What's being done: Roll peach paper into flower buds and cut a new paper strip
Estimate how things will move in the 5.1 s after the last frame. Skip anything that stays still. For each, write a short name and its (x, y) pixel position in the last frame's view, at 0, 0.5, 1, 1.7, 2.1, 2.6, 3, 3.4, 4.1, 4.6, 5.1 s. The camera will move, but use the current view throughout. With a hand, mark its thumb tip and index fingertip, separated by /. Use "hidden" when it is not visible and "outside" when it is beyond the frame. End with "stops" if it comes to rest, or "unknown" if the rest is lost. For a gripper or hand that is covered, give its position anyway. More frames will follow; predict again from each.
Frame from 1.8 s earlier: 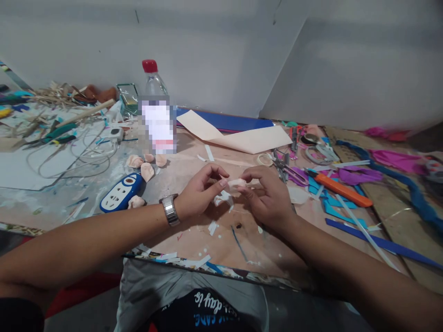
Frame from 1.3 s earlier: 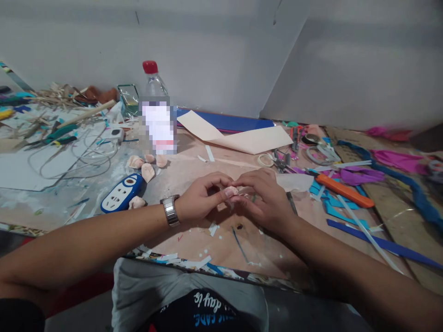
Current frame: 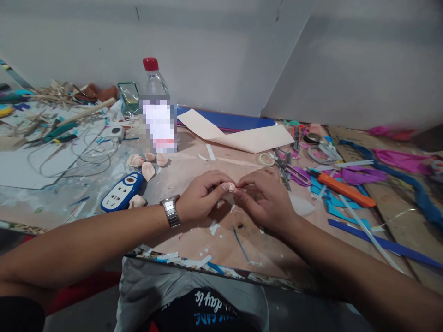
left hand: (232, 184)/(237, 191) (234, 185)/(236, 190) (238, 193)/(239, 192) (235, 191)/(240, 193) (235, 200)/(242, 193) (231, 209)/(242, 167) (231, 188)/(234, 175) (230, 177)/(226, 183) (236, 191)/(233, 179) (235, 191)/(234, 181) (238, 192)/(232, 183)
right hand: (233, 191)/(238, 189) (234, 189)/(238, 186) (234, 191)/(237, 190) (235, 191)/(231, 181) (234, 194)/(226, 186) (232, 196)/(229, 189) (242, 190)/(235, 175) (241, 189)/(237, 177) (236, 190)/(228, 180) (236, 192)/(231, 180) (236, 190)/(232, 178)

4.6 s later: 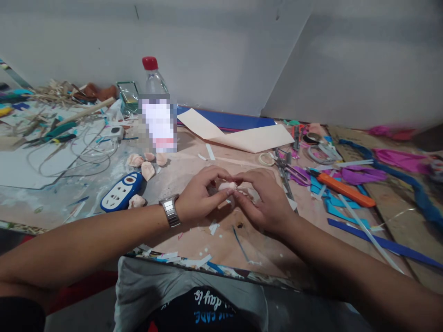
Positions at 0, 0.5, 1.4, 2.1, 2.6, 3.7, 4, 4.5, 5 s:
left hand: (235, 190)/(234, 181) (237, 192)/(231, 183) (235, 185)/(231, 184) (233, 184)/(235, 183) (233, 184)/(237, 186) (232, 192)/(243, 177) (229, 193)/(243, 171) (234, 195)/(239, 177) (234, 186)/(232, 185)
right hand: (236, 191)/(231, 180) (236, 190)/(232, 178) (235, 189)/(235, 189) (233, 189)/(237, 186) (236, 188)/(237, 189) (233, 189)/(233, 185) stops

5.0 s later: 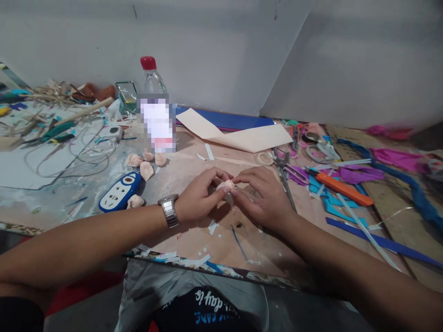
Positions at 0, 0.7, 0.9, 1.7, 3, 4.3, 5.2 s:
peach crepe paper strip rolled into a bud: (227, 186) (224, 184) (226, 185) (227, 182) (233, 179) (235, 182) (234, 176)
left hand: (232, 186)/(231, 184) (229, 182)/(230, 183) (230, 183)/(231, 184) (233, 182)/(235, 182) (227, 174)/(223, 178) (225, 184)/(222, 183) (236, 186)/(226, 189)
right hand: (231, 190)/(232, 184) (233, 189)/(233, 189) (233, 189)/(234, 189) (234, 186)/(235, 187) (242, 183)/(236, 172) (243, 179)/(240, 174) (242, 185)/(244, 173)

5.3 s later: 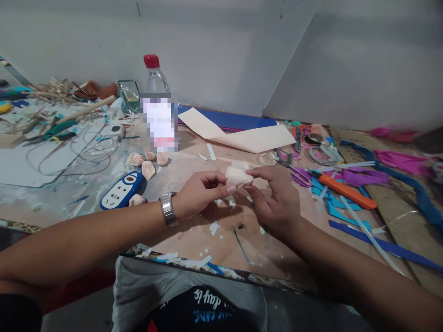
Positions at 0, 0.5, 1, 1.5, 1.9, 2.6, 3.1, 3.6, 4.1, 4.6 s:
peach crepe paper strip rolled into a bud: (238, 176) (239, 178) (240, 179) (238, 178) (239, 178) (236, 183) (237, 180) (234, 182) (231, 187) (228, 189)
left hand: (240, 187)/(233, 188) (236, 180)/(232, 185) (231, 176)/(226, 179) (229, 173)/(222, 176) (231, 177)/(227, 182) (231, 173)/(222, 180) (232, 176)/(224, 182) (237, 190)/(230, 171) (238, 196)/(235, 177) (237, 192)/(234, 182)
right hand: (245, 185)/(247, 174) (247, 186)/(244, 177) (247, 185)/(246, 178) (246, 185)/(244, 178) (247, 184)/(244, 176) (244, 188)/(241, 184) (246, 186)/(243, 178) (245, 188)/(240, 176) (238, 193)/(233, 183) (239, 193)/(236, 189)

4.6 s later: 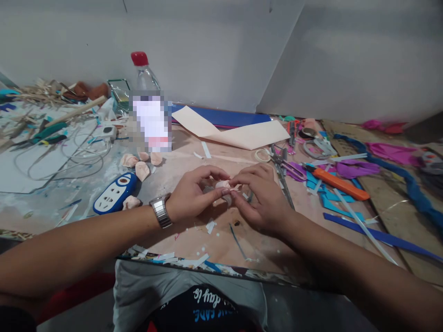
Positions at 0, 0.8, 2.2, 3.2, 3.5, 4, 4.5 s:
peach crepe paper strip rolled into a bud: (223, 186) (224, 186) (224, 185) (224, 190) (229, 181) (232, 176) (229, 179)
left hand: (231, 189)/(229, 179) (232, 187)/(230, 182) (229, 191)/(229, 178) (230, 189)/(231, 164) (224, 175)/(219, 174) (224, 172)/(219, 180) (222, 171)/(215, 180)
right hand: (233, 191)/(230, 186) (232, 188)/(235, 188) (229, 187)/(234, 184) (231, 192)/(219, 179) (234, 187)/(229, 175) (237, 181)/(235, 169) (236, 183)/(232, 172)

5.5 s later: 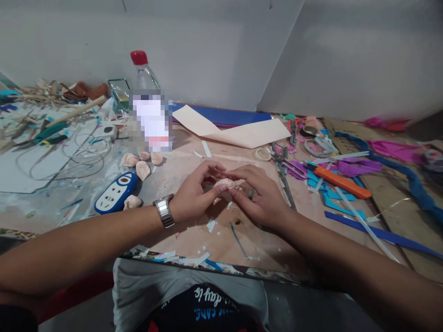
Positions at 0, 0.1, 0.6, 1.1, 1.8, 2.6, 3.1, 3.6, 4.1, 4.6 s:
peach crepe paper strip rolled into a bud: (225, 184) (225, 184) (226, 185) (226, 185) (224, 184) (221, 181) (223, 184) (221, 183) (221, 185) (222, 194)
left hand: (229, 186)/(226, 172) (229, 186)/(226, 173) (231, 186)/(227, 176) (232, 188)/(227, 180) (227, 180)/(230, 179) (221, 179)/(226, 178) (224, 180)/(228, 182) (228, 185)/(229, 173) (227, 186)/(231, 169) (229, 191)/(232, 167)
right hand: (228, 190)/(223, 177) (228, 189)/(225, 177) (229, 189)/(225, 180) (228, 188)/(227, 179) (229, 187)/(229, 178) (230, 184)/(230, 183) (230, 184)/(229, 186) (228, 185)/(230, 186) (227, 188)/(228, 189) (226, 196)/(216, 185)

